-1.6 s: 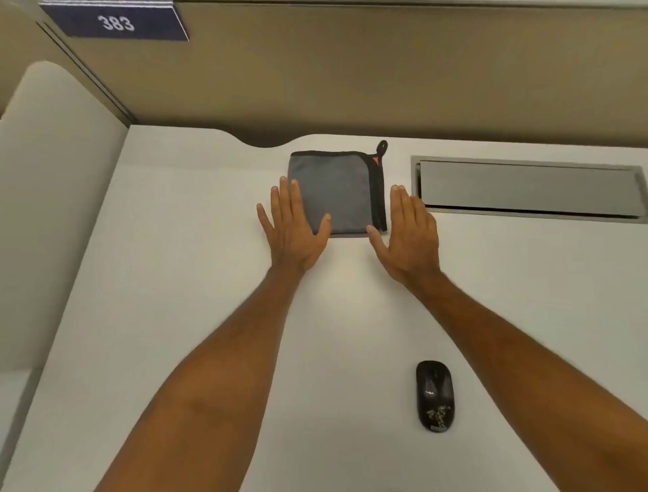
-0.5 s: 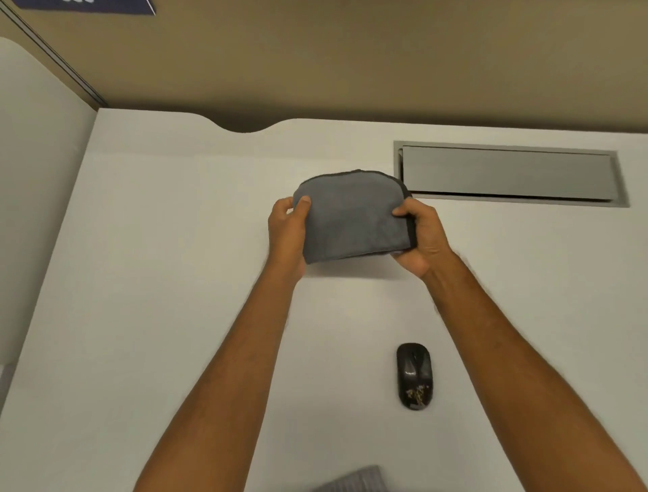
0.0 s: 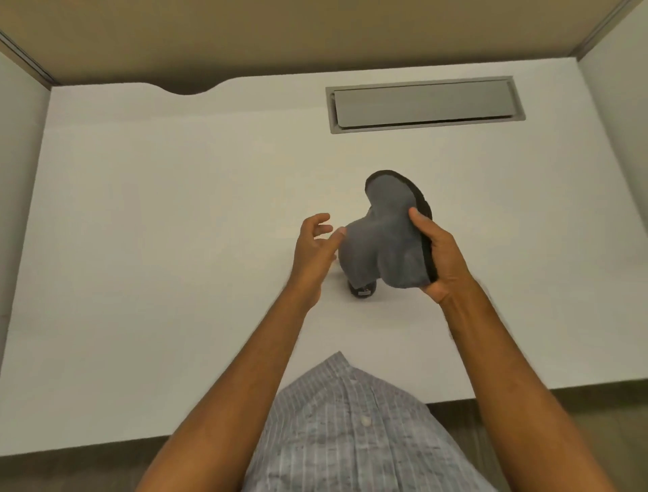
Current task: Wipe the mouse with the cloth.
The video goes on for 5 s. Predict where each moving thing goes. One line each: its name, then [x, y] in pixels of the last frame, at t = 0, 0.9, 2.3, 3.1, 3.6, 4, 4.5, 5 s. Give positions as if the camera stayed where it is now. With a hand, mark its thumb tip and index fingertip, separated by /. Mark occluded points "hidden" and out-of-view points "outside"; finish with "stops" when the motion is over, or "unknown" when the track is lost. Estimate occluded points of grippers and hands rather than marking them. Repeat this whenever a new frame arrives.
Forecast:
gray cloth with black trim: [390, 238] [397, 279] [380, 318] [369, 288] [386, 329] [404, 335] [383, 305] [349, 304]
left hand: [343, 225]/[332, 217] [384, 251]/[382, 246] [366, 297]/[350, 251] [363, 297]/[346, 252] [361, 298]/[348, 249] [362, 301]/[347, 248] [349, 274]/[359, 269] [338, 269]/[346, 267]
right hand: [409, 211]/[390, 213] [397, 271]/[412, 244] [386, 310]/[384, 286] [374, 283]/[373, 267] [390, 317]/[388, 305] [406, 310]/[395, 304] [391, 281]/[382, 291] [357, 290]/[341, 289]

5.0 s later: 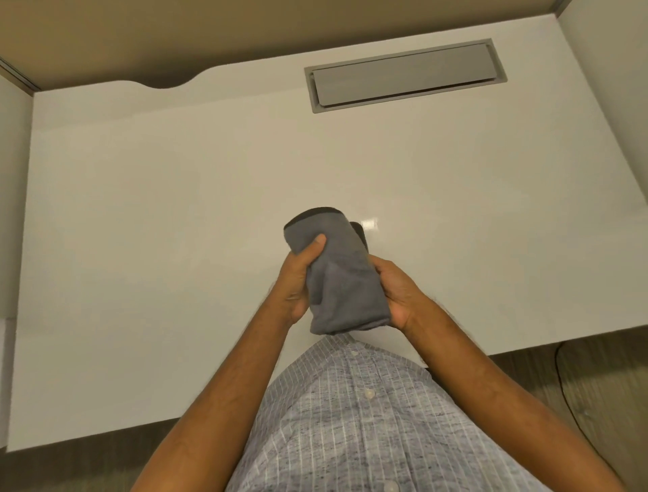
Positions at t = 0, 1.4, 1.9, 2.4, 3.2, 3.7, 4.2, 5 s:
gray cloth with black trim: [340, 272] [343, 258] [342, 263] [338, 259] [348, 294] [349, 291] [344, 259] [350, 292]
left hand: [325, 237]/[335, 238] [355, 243]/[339, 219] [351, 242]/[343, 221] [349, 244]/[334, 222] [354, 301]/[356, 270] [357, 287]/[354, 262] [349, 239]/[346, 218] [353, 280]/[345, 253]
right hand: [347, 257]/[331, 260] [362, 266]/[364, 240] [361, 265]/[363, 241] [359, 265]/[364, 233] [377, 249]/[366, 235] [358, 242]/[363, 237] [364, 242]/[363, 239] [365, 241]/[366, 235]

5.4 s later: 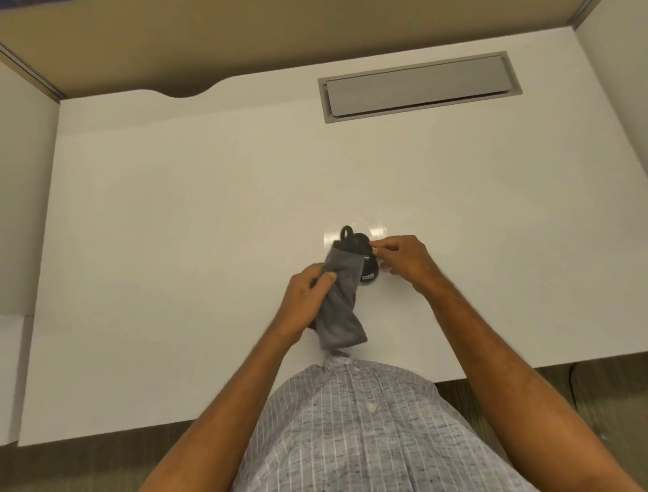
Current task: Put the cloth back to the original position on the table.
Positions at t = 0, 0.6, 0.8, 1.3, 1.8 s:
gray cloth with black trim: [340, 294] [336, 234] [321, 217] [294, 171] [269, 111]
left hand: [333, 273]/[341, 275] [302, 204]/[316, 209] [279, 187]/[292, 176] [246, 153]/[259, 149] [236, 96]/[223, 87]
right hand: [377, 251]/[373, 246] [346, 218]/[320, 223] [341, 201]/[314, 210] [326, 150]/[325, 145] [298, 108]/[309, 86]

